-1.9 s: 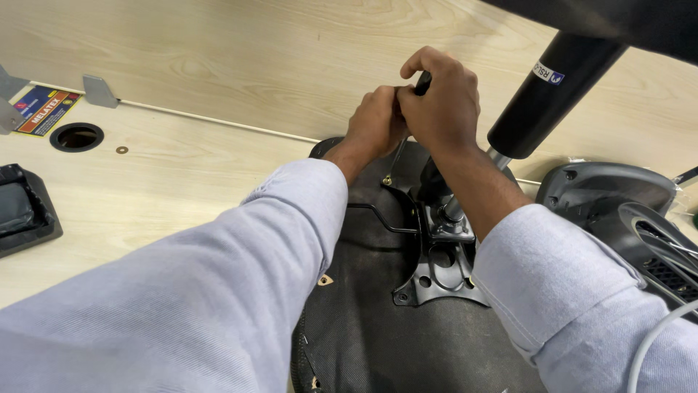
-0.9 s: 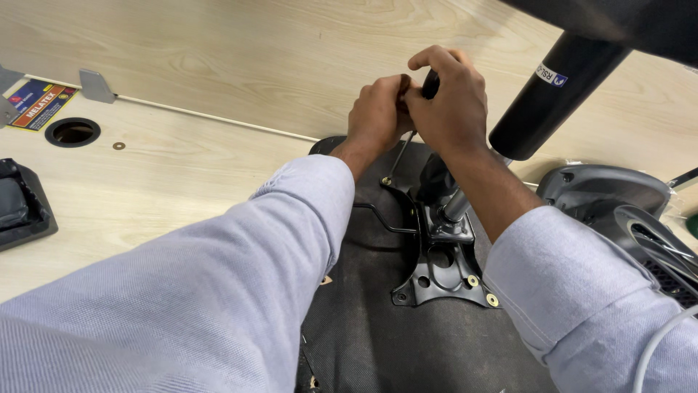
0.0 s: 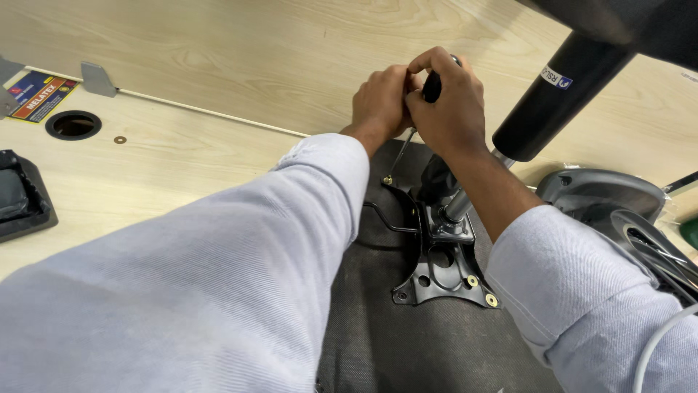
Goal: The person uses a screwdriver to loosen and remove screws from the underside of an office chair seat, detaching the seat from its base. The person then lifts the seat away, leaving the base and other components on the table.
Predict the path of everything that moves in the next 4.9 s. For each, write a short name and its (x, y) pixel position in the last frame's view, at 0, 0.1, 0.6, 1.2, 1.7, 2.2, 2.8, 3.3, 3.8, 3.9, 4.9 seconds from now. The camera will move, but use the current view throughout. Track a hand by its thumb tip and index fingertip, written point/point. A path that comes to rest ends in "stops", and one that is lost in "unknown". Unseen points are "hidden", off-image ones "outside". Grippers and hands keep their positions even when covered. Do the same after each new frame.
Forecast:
left hand: (415, 99)/(412, 93) (416, 97)/(412, 92) (400, 203)/(388, 169) (390, 219)/(389, 184) stops
right hand: (415, 96)/(418, 72) (413, 90)/(415, 64) (429, 90)/(465, 31) (420, 68)/(431, 31) (415, 70)/(415, 45) (425, 67)/(424, 37) (424, 61)/(437, 43) (423, 64)/(435, 39) (423, 66)/(437, 38) (424, 70)/(437, 48) (432, 55)/(447, 28)

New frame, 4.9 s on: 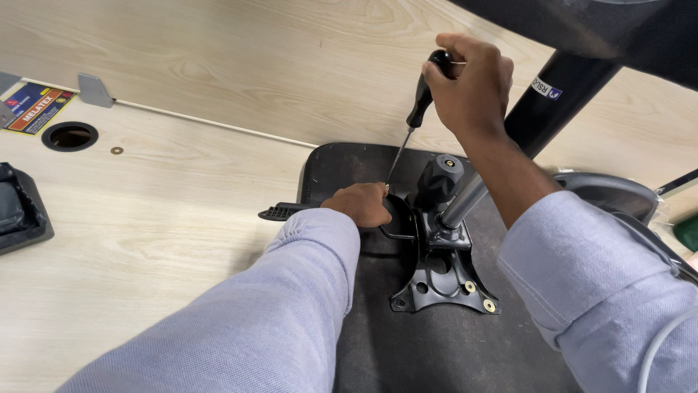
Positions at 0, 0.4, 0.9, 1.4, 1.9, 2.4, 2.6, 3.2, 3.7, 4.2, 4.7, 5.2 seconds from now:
right hand: (426, 61)/(441, 34) (425, 72)/(442, 38) (426, 73)/(446, 29) (430, 72)/(435, 42) (426, 70)/(434, 48) (420, 73)/(434, 52) (433, 70)/(437, 43) (429, 71)/(439, 39) (429, 74)/(440, 42) (425, 76)/(431, 50) (426, 75)/(431, 50) (423, 75)/(441, 44)

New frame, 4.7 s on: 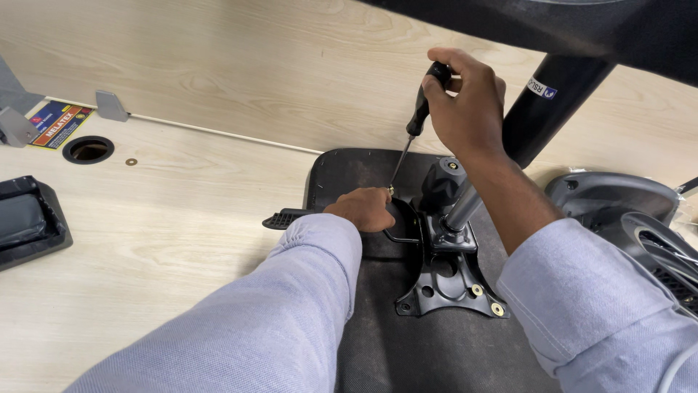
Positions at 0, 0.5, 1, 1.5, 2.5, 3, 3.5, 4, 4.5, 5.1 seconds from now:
right hand: (426, 80)/(430, 55) (423, 81)/(440, 49) (410, 88)/(425, 63) (405, 93)/(414, 67) (410, 89)/(423, 68) (415, 86)/(429, 59) (419, 81)/(438, 62) (423, 79)/(433, 87) (435, 89)/(446, 57) (439, 84)/(455, 49)

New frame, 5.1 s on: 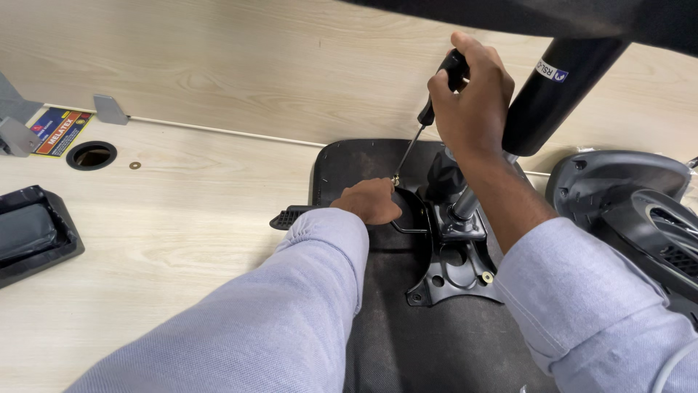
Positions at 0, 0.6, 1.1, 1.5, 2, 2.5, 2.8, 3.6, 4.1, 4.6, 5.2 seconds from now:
right hand: (441, 69)/(457, 32) (437, 73)/(450, 38) (431, 67)/(450, 40) (424, 70)/(438, 47) (426, 66)/(438, 48) (439, 69)/(447, 40) (422, 67)/(439, 45) (422, 67)/(444, 46) (436, 70)/(441, 42) (428, 67)/(455, 41) (422, 71)/(440, 46)

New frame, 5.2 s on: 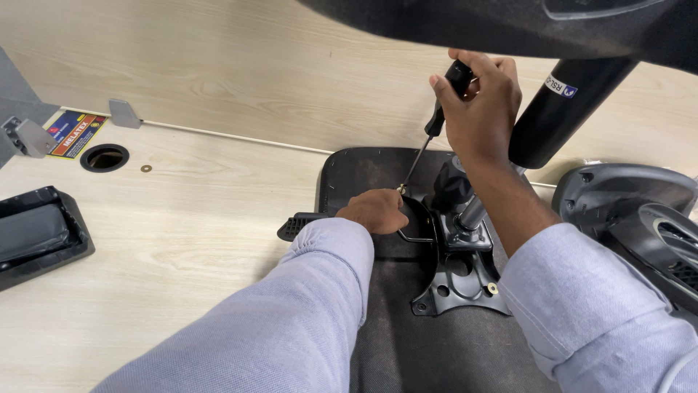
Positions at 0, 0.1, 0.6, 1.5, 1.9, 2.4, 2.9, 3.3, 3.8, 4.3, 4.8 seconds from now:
black-handled screwdriver: (435, 124) (436, 124) (436, 123) (432, 123) (430, 122) (433, 120) (431, 124) (429, 121) (426, 132) (423, 132) (418, 138)
left hand: (402, 221)/(397, 206) (402, 221)/(397, 204) (401, 222)/(397, 206) (401, 221)/(397, 207) (399, 219)/(391, 208) (391, 219)/(395, 209) (404, 233)/(402, 199) (399, 225)/(407, 191) (406, 224)/(413, 192) (408, 220)/(410, 195) (405, 213)/(405, 197)
right hand: (433, 82)/(452, 57) (436, 80)/(453, 57) (448, 81)/(460, 56) (437, 75)/(451, 52) (436, 74)/(468, 50) (442, 76)/(457, 52) (440, 87)/(457, 77) (437, 90)/(449, 83) (442, 101)/(445, 105) (430, 94)/(442, 79) (420, 104)/(439, 62)

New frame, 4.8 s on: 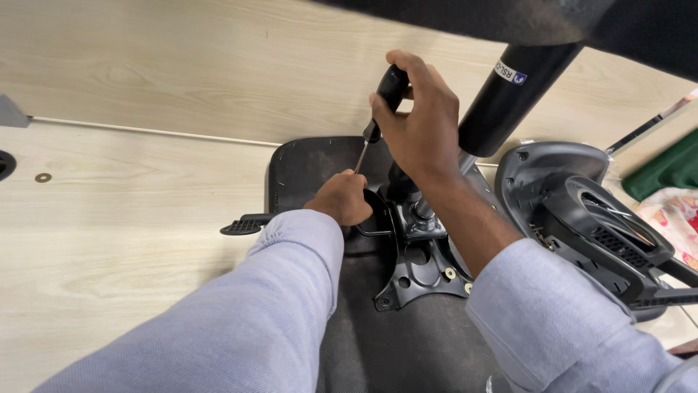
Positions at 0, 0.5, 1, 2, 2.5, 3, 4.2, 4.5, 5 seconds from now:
black-handled screwdriver: (373, 130) (389, 158) (396, 177) (372, 197) (372, 203) (373, 204) (464, 249) (483, 260) (495, 248)
black office chair seat with attached base: (409, 264) (409, 264) (409, 264) (409, 264) (409, 264) (409, 264) (434, 279) (441, 285) (439, 279)
left hand: (363, 206)/(361, 189) (360, 206)/(356, 197) (360, 209)/(361, 196) (336, 187)/(342, 182) (335, 242)/(341, 222) (301, 238)/(306, 238) (454, 247)/(439, 237) (481, 242)/(465, 230) (497, 221)/(481, 212)
right hand: (373, 95)/(390, 52) (393, 150)/(421, 105) (405, 170)/(439, 140) (390, 218)/(424, 230) (387, 224)/(422, 240) (387, 224)/(417, 240) (480, 265)/(515, 273) (503, 273)/(530, 274) (519, 257)/(542, 258)

